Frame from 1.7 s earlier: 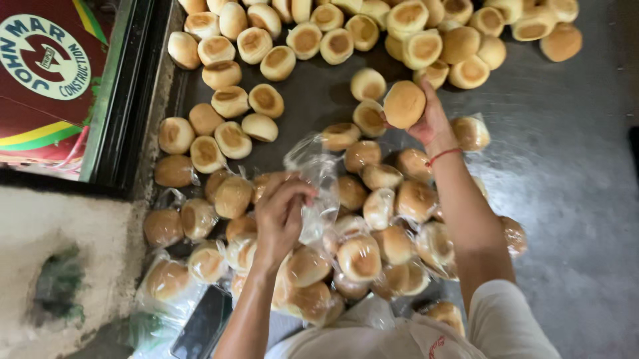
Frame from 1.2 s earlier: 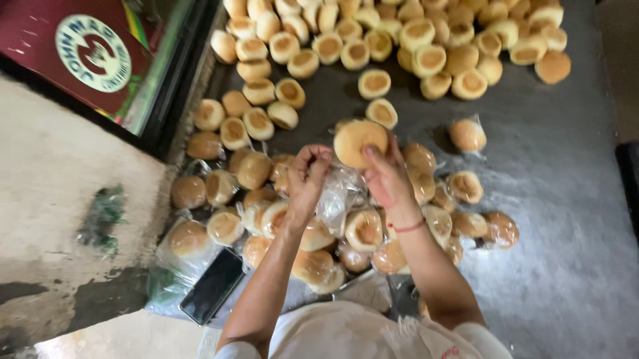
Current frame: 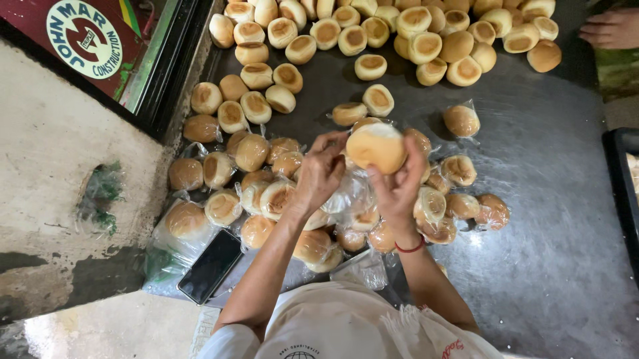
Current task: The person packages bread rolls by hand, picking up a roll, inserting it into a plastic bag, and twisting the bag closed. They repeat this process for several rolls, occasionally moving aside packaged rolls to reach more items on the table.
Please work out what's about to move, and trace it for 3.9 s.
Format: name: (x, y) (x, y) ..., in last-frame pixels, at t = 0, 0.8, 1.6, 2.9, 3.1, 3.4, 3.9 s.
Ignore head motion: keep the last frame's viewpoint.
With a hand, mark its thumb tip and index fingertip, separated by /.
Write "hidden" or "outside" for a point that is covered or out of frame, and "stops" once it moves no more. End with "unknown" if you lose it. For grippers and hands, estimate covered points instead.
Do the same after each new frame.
golden bread roll: (376, 149) (344, 180) (346, 209) (331, 203) (334, 196) (332, 162) hidden
bunch of clear plastic bags: (344, 197) (310, 204) (317, 230) (317, 242) (307, 238) (312, 235) (314, 236)
clear plastic bag: (356, 182) (344, 176) (342, 201) (331, 201) (333, 193) (332, 162) hidden
left hand: (338, 158)/(349, 139) (325, 165)/(335, 151) (318, 161)/(322, 173) (328, 185)/(329, 184) (316, 183)/(315, 184) (318, 178)/(314, 169) (313, 180)/(314, 175)
right hand: (373, 171)/(407, 142) (364, 176)/(361, 172) (333, 185)/(330, 180) (338, 186)/(338, 182) (354, 179)/(349, 176) (316, 199)/(314, 190) (340, 161)/(349, 151)

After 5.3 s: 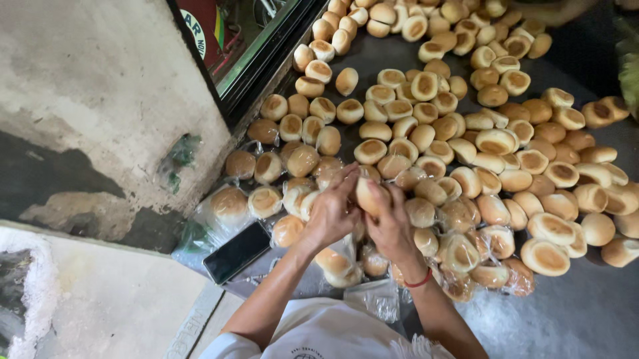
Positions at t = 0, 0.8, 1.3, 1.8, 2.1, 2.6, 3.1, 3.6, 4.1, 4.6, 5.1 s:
golden bread roll: (369, 193) (353, 246) (365, 184) (364, 243) (368, 236) (391, 207) (360, 155) stops
golden bread roll: (370, 152) (370, 152) (370, 152) (370, 152) (370, 152) (370, 152) (370, 152) (370, 152) (370, 152) (370, 152) (383, 167)
bunch of clear plastic bags: (341, 244) (321, 236) (320, 242) (334, 269) (342, 270) (352, 246) (351, 242) (351, 247) (347, 232) (349, 221) (359, 223)
clear plastic bag: (359, 211) (356, 233) (362, 188) (366, 239) (368, 234) (393, 206) (360, 155) stops
clear plastic bag: hidden hidden hidden hidden hidden hidden (365, 216) (369, 219) (350, 209) (357, 201) (372, 200)
left hand: (356, 212)/(358, 172) (356, 200)/(358, 191) (355, 197)/(355, 196) (366, 225)/(373, 216) (369, 215)/(374, 215) (362, 209)/(352, 180) (355, 203)/(355, 198) (356, 207)/(356, 196) (332, 197)/(330, 191) (341, 204)/(356, 200) (377, 193)/(374, 170)
right hand: (363, 210)/(376, 178) (384, 209)/(384, 209) (368, 214)/(367, 212) (381, 214)/(377, 210) (373, 225)/(374, 217) (417, 201)/(419, 201) (382, 207)/(382, 212) (385, 202)/(389, 205) (363, 197)/(363, 197) (364, 160)/(353, 145) (390, 180)/(403, 154)

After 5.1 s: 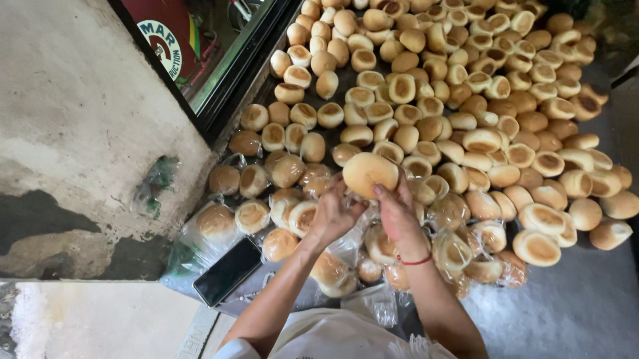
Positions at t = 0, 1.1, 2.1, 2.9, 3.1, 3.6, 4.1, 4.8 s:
golden bread roll: (370, 175) (352, 227) (365, 248) (370, 229) (377, 228) (355, 171) stops
golden bread roll: (313, 148) (313, 148) (313, 148) (313, 148) (313, 148) (313, 148) (313, 148) (324, 127)
bunch of clear plastic bags: (349, 234) (319, 248) (315, 272) (343, 261) (340, 262) (338, 267) (348, 264) (320, 233)
clear plastic bag: (361, 209) (353, 230) (366, 250) (371, 229) (378, 226) (355, 171) stops
clear plastic bag: hidden hidden hidden hidden hidden (368, 232) (349, 236) (316, 189)
left hand: (366, 203)/(361, 179) (327, 223)/(347, 211) (357, 227)/(362, 227) (356, 209)/(356, 211) (360, 214)/(356, 206) (361, 211)/(364, 203) (344, 218)/(340, 205) (315, 198)/(311, 184)
right hand: (378, 188)/(389, 159) (377, 230)/(379, 220) (365, 221)/(360, 216) (379, 223)/(377, 220) (405, 207)/(403, 204) (394, 213)/(390, 217) (358, 220)/(360, 218) (324, 152)/(322, 123)

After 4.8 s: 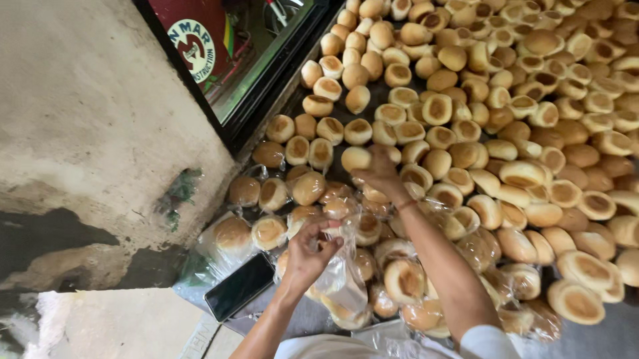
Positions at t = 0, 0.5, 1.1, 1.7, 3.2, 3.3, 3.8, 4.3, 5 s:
golden bread roll: (356, 159) (403, 257) (385, 297) (417, 234) (389, 283) (384, 265) (408, 213) stops
bunch of clear plastic bags: (341, 279) (353, 313) (351, 355) (371, 313) (365, 329) (367, 324) (377, 301) (375, 310) (364, 309)
clear plastic bag: (344, 234) (374, 270) (384, 279) (412, 222) (387, 276) (384, 262) (408, 213) stops
left hand: (341, 241)/(338, 224) (373, 270)/(377, 233) (375, 305)/(401, 278) (380, 284)/(380, 274) (385, 271)/(388, 267) (379, 263)/(382, 259) (393, 255)/(390, 241) (395, 271)/(388, 255) (375, 258)/(380, 241)
right hand: (352, 184)/(354, 153) (389, 267)/(416, 236) (390, 263)/(385, 263) (444, 306)/(439, 303) (399, 276)/(400, 273) (403, 281)/(403, 279) (365, 302)/(378, 287) (396, 287)/(396, 276) (409, 269)/(410, 264)

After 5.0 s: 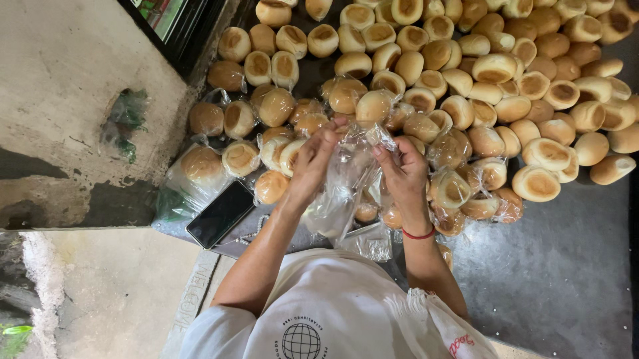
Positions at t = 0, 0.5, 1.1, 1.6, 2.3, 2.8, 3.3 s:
golden bread roll: (352, 66) (352, 66) (352, 66) (352, 66) (361, 58) (382, 123) hidden
bunch of clear plastic bags: (337, 194) (343, 200) (332, 189) (346, 166) (327, 149) (342, 180) (310, 162)
clear plastic bag: (359, 152) (370, 157) (350, 149) (345, 126) (306, 97) (358, 158) (355, 163)
left hand: (341, 138)/(346, 124) (353, 153)/(352, 141) (321, 143)/(324, 140) (342, 118)/(336, 101) (308, 111)/(302, 91) (345, 134)/(351, 95) (350, 162)/(364, 126)
right hand: (378, 150)/(379, 146) (396, 143)/(400, 138) (383, 136)/(384, 133) (359, 120)/(358, 119) (358, 64)/(369, 46) (380, 137)/(390, 112) (355, 149)/(373, 117)

